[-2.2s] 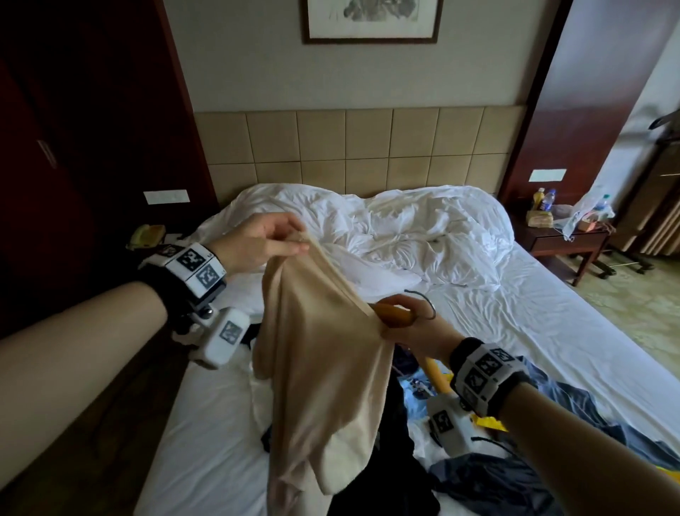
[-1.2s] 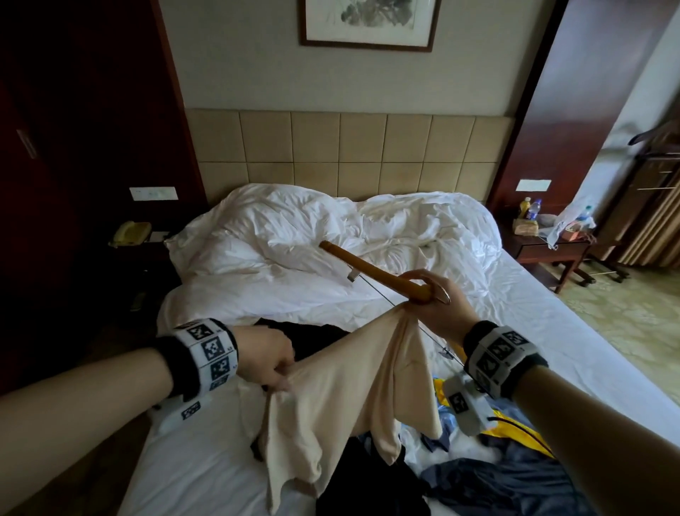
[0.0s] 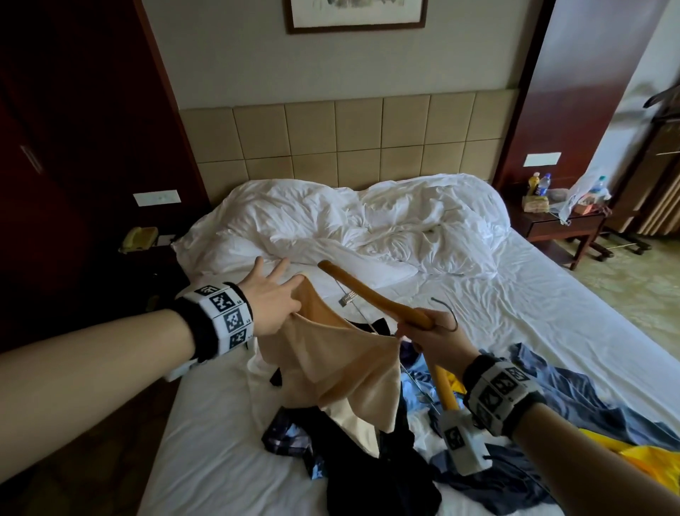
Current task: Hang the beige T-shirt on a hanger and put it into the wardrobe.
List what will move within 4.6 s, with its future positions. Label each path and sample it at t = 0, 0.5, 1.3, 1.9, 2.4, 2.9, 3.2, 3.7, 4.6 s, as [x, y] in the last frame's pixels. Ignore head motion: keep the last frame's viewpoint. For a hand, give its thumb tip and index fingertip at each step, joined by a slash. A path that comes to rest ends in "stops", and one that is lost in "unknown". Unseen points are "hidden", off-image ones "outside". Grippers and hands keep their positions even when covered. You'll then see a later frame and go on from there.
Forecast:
beige T-shirt: [338, 367] [324, 380] [341, 373] [343, 389] [355, 395] [336, 399] [314, 381] [304, 338] [290, 337]
wooden hanger with metal clips: [409, 316] [399, 232] [379, 314] [378, 337] [368, 306] [333, 252] [317, 219] [248, 197] [233, 187]
left hand: [279, 310]/[283, 315] [299, 314]/[294, 316] [276, 309]/[275, 311] [259, 314]/[260, 315] [301, 325]/[312, 327] [326, 278]/[326, 256] [309, 239]/[289, 246] [253, 214]/[233, 225] [237, 210]/[220, 224]
right hand: [401, 327]/[402, 332] [395, 243]/[389, 262] [391, 303]/[374, 326] [378, 324]/[380, 354] [347, 283]/[354, 308] [306, 221]/[320, 248] [326, 245]/[342, 247] [383, 293]/[395, 288] [445, 355]/[441, 333]

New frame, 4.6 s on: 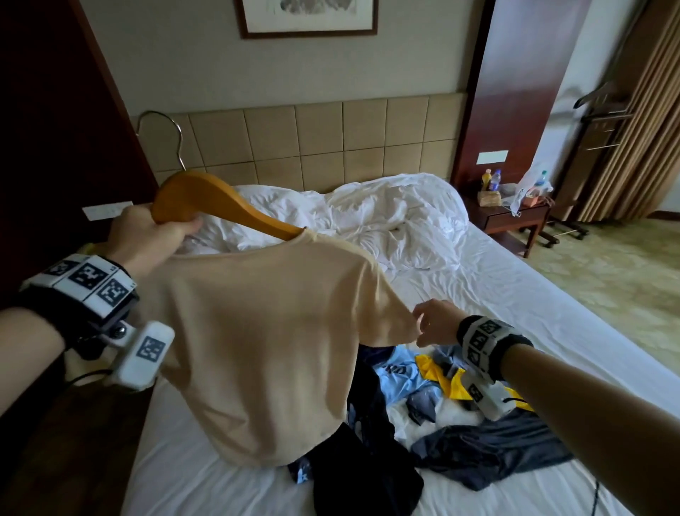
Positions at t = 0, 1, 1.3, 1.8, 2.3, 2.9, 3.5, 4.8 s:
beige T-shirt: [266, 340] [304, 343] [297, 339] [299, 352] [282, 347] [335, 355] [325, 384] hidden
wooden hanger with metal clips: [197, 195] [304, 195] [312, 188] [306, 201] [285, 208] [321, 206] [275, 226] hidden
left hand: [202, 217]/[186, 233] [210, 282]/[204, 257] [183, 330]/[173, 318] [151, 363]/[137, 365] [175, 398]/[153, 338] [204, 373]/[173, 315] [231, 299]/[218, 293] unknown
right hand: [416, 343]/[411, 323] [311, 222]/[312, 207] [320, 215]/[321, 199] [313, 228]/[311, 211] [290, 234]/[289, 215] [331, 231]/[332, 215] [287, 258]/[290, 231] unknown

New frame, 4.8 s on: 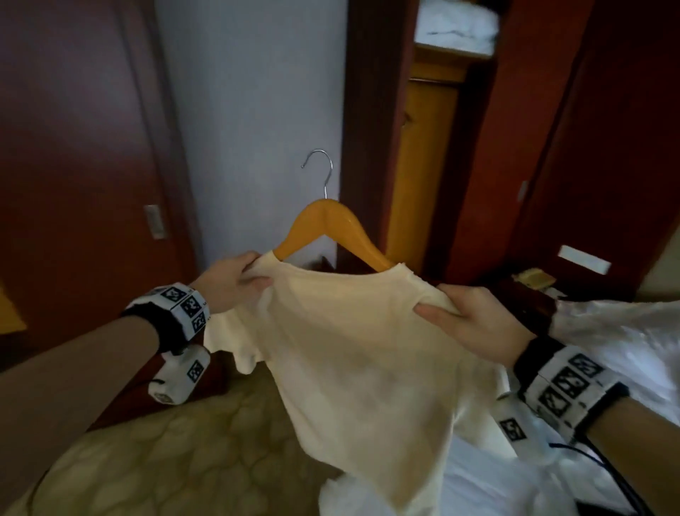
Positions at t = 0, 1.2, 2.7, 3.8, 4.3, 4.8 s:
beige T-shirt: [361, 372] outside outside outside outside outside
wooden hanger with metal clips: [325, 220] outside outside outside stops
left hand: [264, 280]/[258, 268] outside outside outside outside outside
right hand: [407, 304]/[425, 318] outside outside outside outside outside

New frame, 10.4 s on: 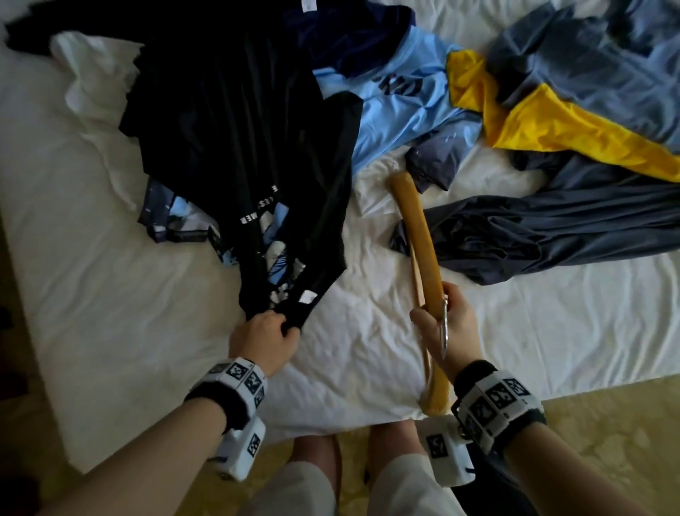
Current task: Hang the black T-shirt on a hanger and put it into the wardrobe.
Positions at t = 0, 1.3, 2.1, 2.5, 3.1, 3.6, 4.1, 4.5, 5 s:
thick wooden hanger with crossbar: [430, 293] [251, 265] hidden hidden hidden hidden hidden hidden hidden
black T-shirt: [255, 160] [122, 175] [190, 251] [196, 278] [192, 213] [210, 217] [194, 263] [217, 219] [251, 301]
left hand: [295, 324]/[280, 337] [271, 328]/[262, 328] unknown
right hand: [412, 309]/[423, 288] [188, 363]/[238, 253] unknown

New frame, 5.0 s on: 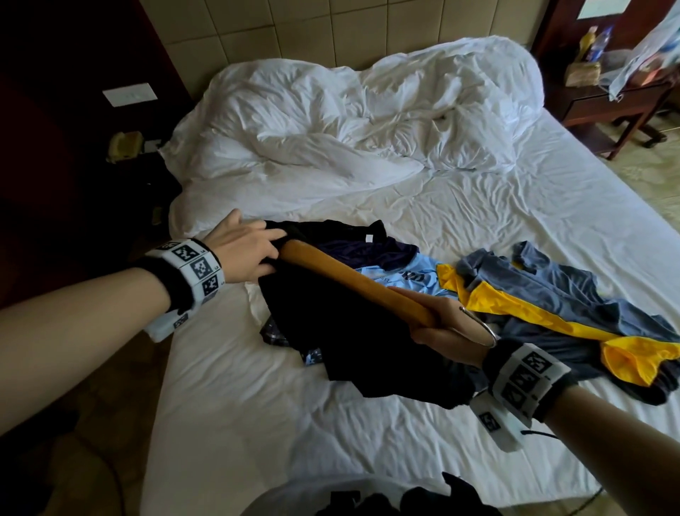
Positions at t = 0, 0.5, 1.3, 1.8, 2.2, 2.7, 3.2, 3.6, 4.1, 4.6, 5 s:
thick wooden hanger with crossbar: [409, 311] [391, 284] [389, 179] [352, 121] [331, 113] [316, 109] [370, 131] [393, 146] [433, 142] [462, 126] [450, 132]
black T-shirt: [356, 340] [385, 342] [375, 305] [386, 255] [373, 250] [374, 244] [382, 276] [388, 290] [399, 280] [408, 278] [395, 280]
left hand: [278, 269]/[272, 270] [341, 307]/[333, 303] [370, 199]/[367, 179] [326, 161]/[323, 148] [313, 149]/[309, 142] [310, 152]/[300, 144] [343, 177]/[343, 161] [367, 195]/[384, 175] [301, 236]/[291, 216] [246, 269]/[238, 269] [239, 269]/[243, 241]
right hand: [416, 337]/[385, 284] [393, 302]/[367, 268] [390, 201]/[380, 187] [445, 193]/[455, 175] [498, 198]/[524, 181] [534, 183]/[552, 180] [463, 170]/[457, 161] [367, 169]/[385, 151] [408, 141]/[418, 148] [440, 123]/[437, 121] [424, 125]/[427, 125]

